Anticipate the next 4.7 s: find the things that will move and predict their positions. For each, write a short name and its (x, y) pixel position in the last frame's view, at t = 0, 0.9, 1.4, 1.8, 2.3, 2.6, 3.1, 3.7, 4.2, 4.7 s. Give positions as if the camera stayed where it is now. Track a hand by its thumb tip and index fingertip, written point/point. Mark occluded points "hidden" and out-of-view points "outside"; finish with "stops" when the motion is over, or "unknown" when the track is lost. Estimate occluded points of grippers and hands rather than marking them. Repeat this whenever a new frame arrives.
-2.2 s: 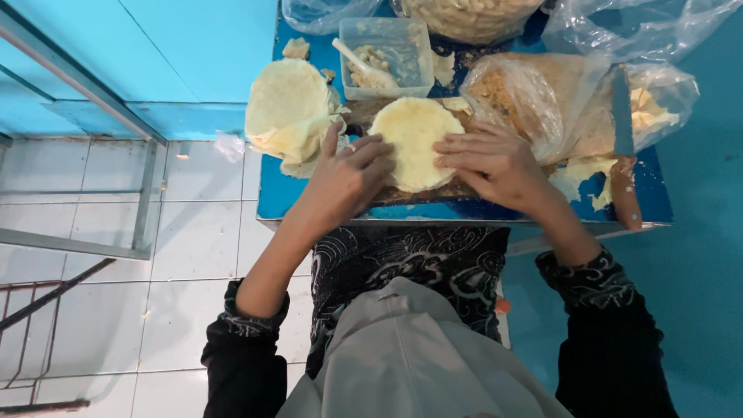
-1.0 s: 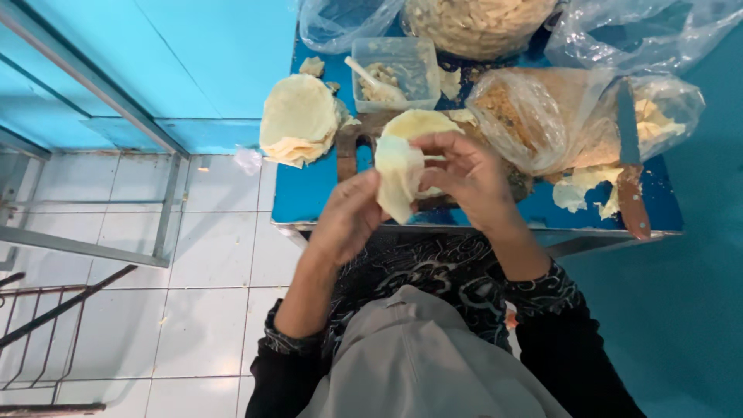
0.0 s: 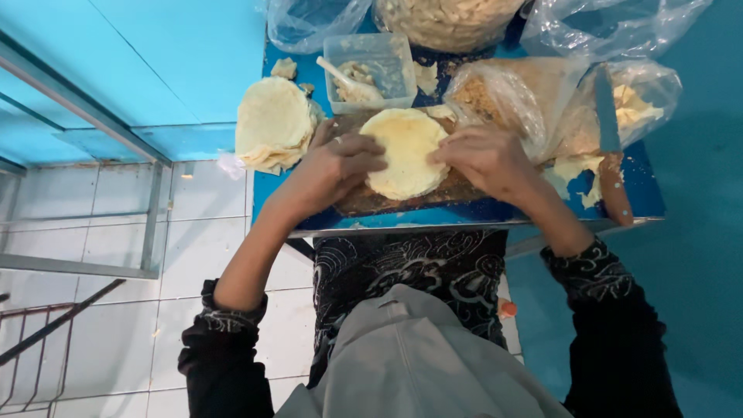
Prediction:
knife with wooden handle: (609, 149) (609, 149) (612, 146) (631, 145) (495, 171) (440, 185) (441, 182) (430, 188) (431, 185) (426, 189)
left hand: (362, 180)/(381, 166) (382, 184)/(379, 170) (391, 201)/(401, 180) (393, 206)/(402, 185) (389, 220)/(404, 193) (391, 227)/(401, 200) (395, 232)/(403, 202) (388, 230)/(400, 198) (375, 144)/(395, 120) (378, 152)/(400, 128)
right hand: (444, 160)/(432, 155) (461, 172)/(458, 156) (598, 174)/(624, 147) (637, 156)/(652, 138) (510, 215)/(516, 174) (449, 225)/(452, 179) (451, 224)/(453, 178) (442, 231)/(441, 188) (443, 225)/(443, 177) (439, 232)/(439, 185)

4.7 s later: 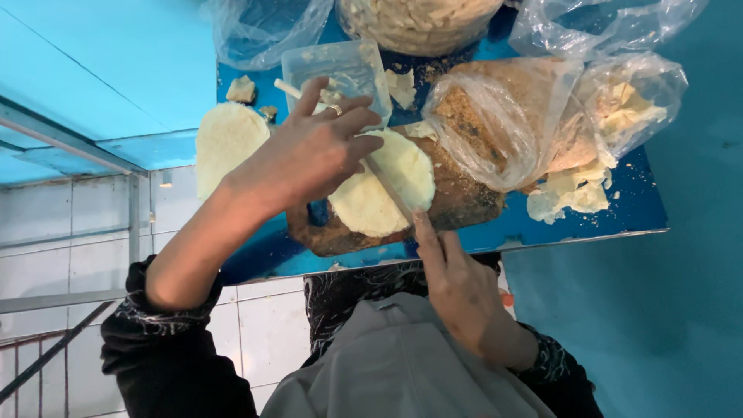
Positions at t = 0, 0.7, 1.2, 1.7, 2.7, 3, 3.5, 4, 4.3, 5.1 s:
knife with wooden handle: (406, 211) (404, 212) (404, 209) (399, 202) (416, 223) (423, 224) (424, 230) (449, 259) (489, 274) (463, 234)
stack of pastry wrappers: (382, 185) (383, 189) (384, 193) (383, 189) (387, 198) (388, 197) (389, 203) (388, 202) (390, 212) (394, 225)
wooden cutting board: (397, 193) (397, 193) (402, 197) (402, 198) (404, 201) (405, 198) (409, 202) (409, 200) (412, 205) (414, 212)
left hand: (352, 171)/(374, 144) (353, 205)/(378, 176) (355, 213)/(378, 180) (355, 207)/(372, 176) (362, 197)/(376, 170) (363, 195)/(375, 164) (370, 205)/(387, 167) (372, 203)/(390, 165) (377, 209)/(391, 161) (375, 232)/(433, 142)
right hand: (424, 255)/(420, 208) (439, 267)/(418, 220) (423, 256)/(410, 215) (435, 255)/(411, 203) (446, 263)/(428, 222) (451, 267)/(433, 226) (469, 283)/(446, 238) (488, 316)/(468, 263) (511, 306)/(502, 258) (489, 283)/(482, 234)

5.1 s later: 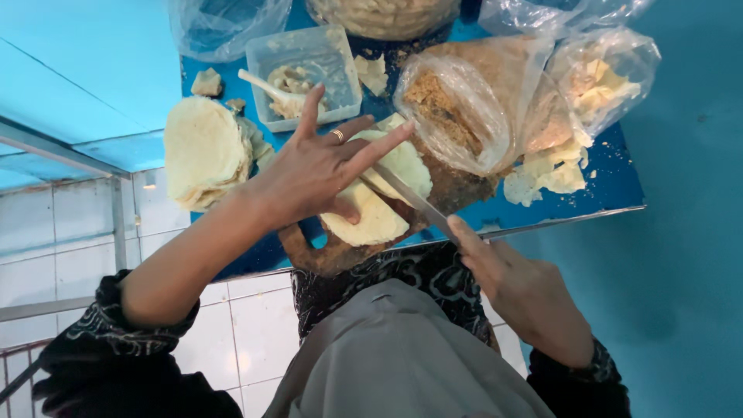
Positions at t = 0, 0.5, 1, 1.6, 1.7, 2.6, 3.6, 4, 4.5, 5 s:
knife with wooden handle: (439, 219) (401, 207) (406, 211) (408, 216) (408, 216) (399, 213) (399, 218) (383, 199) (390, 200) (524, 266)
stack of pastry wrappers: (369, 214) (368, 215) (369, 217) (368, 222) (367, 221) (366, 223) (362, 227) (358, 218) (359, 203) (365, 206)
left hand: (353, 222)/(405, 126) (353, 222)/(412, 130) (349, 223)/(416, 148) (344, 230)/(355, 189) (344, 236)/(356, 192) (342, 238)/(357, 194) (341, 196)/(357, 171) (334, 195)/(357, 163) (331, 183)/(360, 153) (340, 186)/(361, 151)
right hand: (469, 268)/(459, 218) (439, 256)/(414, 202) (445, 264)/(423, 213) (440, 270)/(427, 220) (438, 270)/(426, 219) (442, 265)/(416, 219) (448, 271)/(416, 227) (444, 254)/(402, 206) (446, 240)/(400, 199) (562, 276)/(547, 240)

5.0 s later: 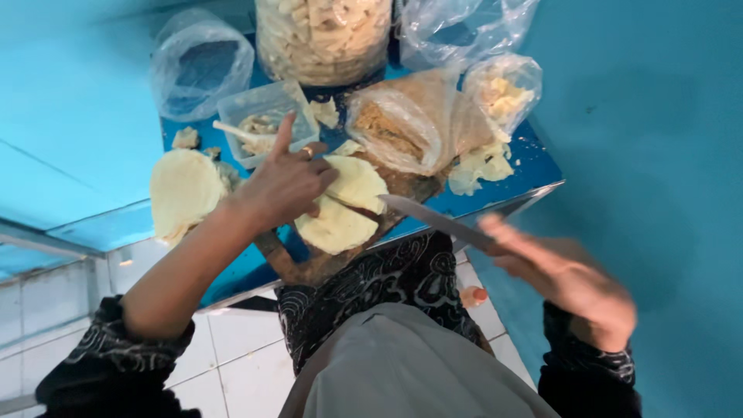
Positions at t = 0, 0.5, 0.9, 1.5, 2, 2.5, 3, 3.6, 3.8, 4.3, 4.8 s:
knife with wooden handle: (470, 236) (467, 97) (460, 101) stops
stack of pastry wrappers: (337, 225) (336, 224) (336, 224) (332, 219) (335, 211) (325, 221) (325, 221) (319, 214) (318, 212) (393, 144) (472, 183)
half-round stack of pastry wrappers: (355, 182) (354, 182) (354, 182) (337, 172) (373, 119) (343, 190) (269, 197) (183, 243) (175, 236) (201, 190) (293, 188)
left hand: (312, 211)/(326, 178) (308, 202)/(318, 195) (302, 192)/(302, 171) (327, 264)/(324, 237) (332, 245)/(331, 225) (335, 224)/(312, 145) (263, 218)/(253, 208) (176, 248)/(185, 232) (169, 240)/(176, 220) (213, 179)/(214, 170) (305, 222)/(301, 214)
right hand: (508, 245)/(490, 219) (475, 117)/(476, 94) (466, 136)/(470, 108) (372, 179)/(363, 168) (384, 93)/(377, 72) (370, 163)/(353, 155) (298, 172)/(283, 165) (367, 243)/(340, 223) (366, 232)/(339, 217) (419, 141)/(407, 127) (498, 182)/(488, 165)

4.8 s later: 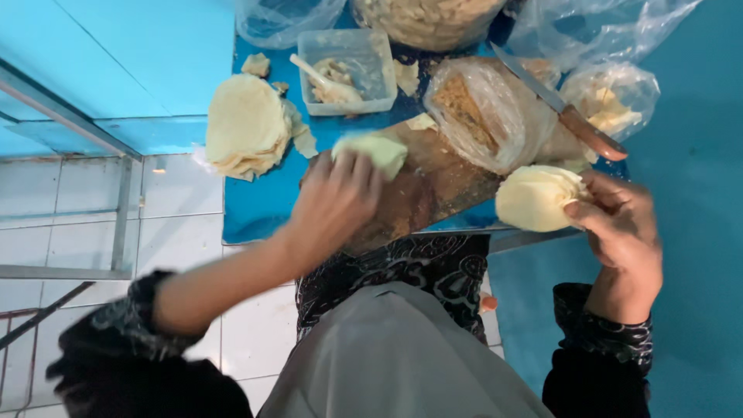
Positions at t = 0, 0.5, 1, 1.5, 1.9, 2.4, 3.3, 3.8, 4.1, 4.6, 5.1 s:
stack of pastry wrappers: (541, 199) (463, 164) (413, 149) (340, 194) (360, 183) (358, 191) (354, 167) (380, 157) (389, 163) (396, 163) (390, 165)
half-round stack of pastry wrappers: (369, 156) (362, 183) (363, 196) (363, 196) (363, 196) (368, 216) hidden hidden hidden hidden hidden
left hand: (357, 190)/(356, 180) (346, 238)/(353, 205) (370, 229)/(358, 171) (331, 195)/(350, 168) (328, 205)/(321, 167) (335, 214)/(326, 182) (357, 204)/(364, 132) (365, 175)/(358, 133) (359, 177)/(360, 145) (355, 193)/(371, 167) (351, 171)/(352, 149)
right hand: (570, 205)/(564, 184) (493, 168)/(482, 144) (426, 154)/(418, 121) (367, 160)/(347, 100) (373, 160)/(351, 102) (367, 164)/(367, 129) (364, 166)/(352, 107) (404, 142)/(402, 121) (413, 162)/(412, 143) (484, 162)/(477, 137) (592, 141)/(589, 102)

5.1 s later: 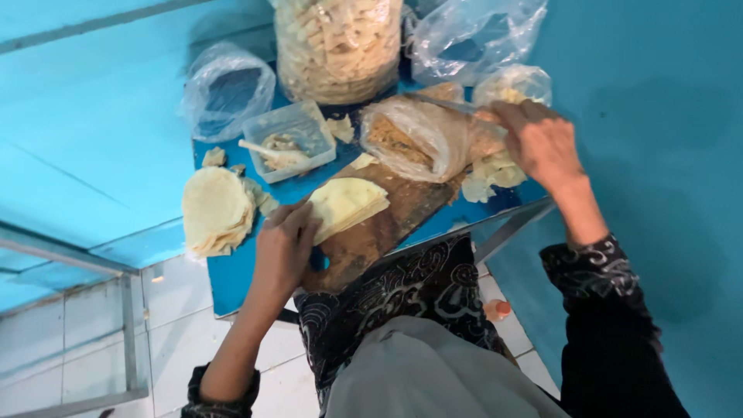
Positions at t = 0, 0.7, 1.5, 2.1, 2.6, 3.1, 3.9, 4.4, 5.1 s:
knife with wooden handle: (478, 113) (386, 227) (446, 226) (443, 236) (440, 238) (437, 238) (431, 234) (391, 240) (385, 249)
left hand: (314, 221)/(309, 202) (323, 227)/(314, 209) (358, 216)/(362, 201) (352, 212)/(358, 204) (349, 221)/(356, 207) (354, 207)/(357, 193) (331, 244)/(315, 206) (330, 246)/(323, 220) (319, 210)/(337, 176)
right hand: (513, 133)/(496, 104) (406, 257)/(393, 218) (460, 256)/(461, 218) (455, 263)/(457, 226) (455, 265)/(455, 230) (453, 265)/(452, 231) (445, 260)/(444, 226) (409, 269)/(403, 230) (400, 288)/(394, 244)

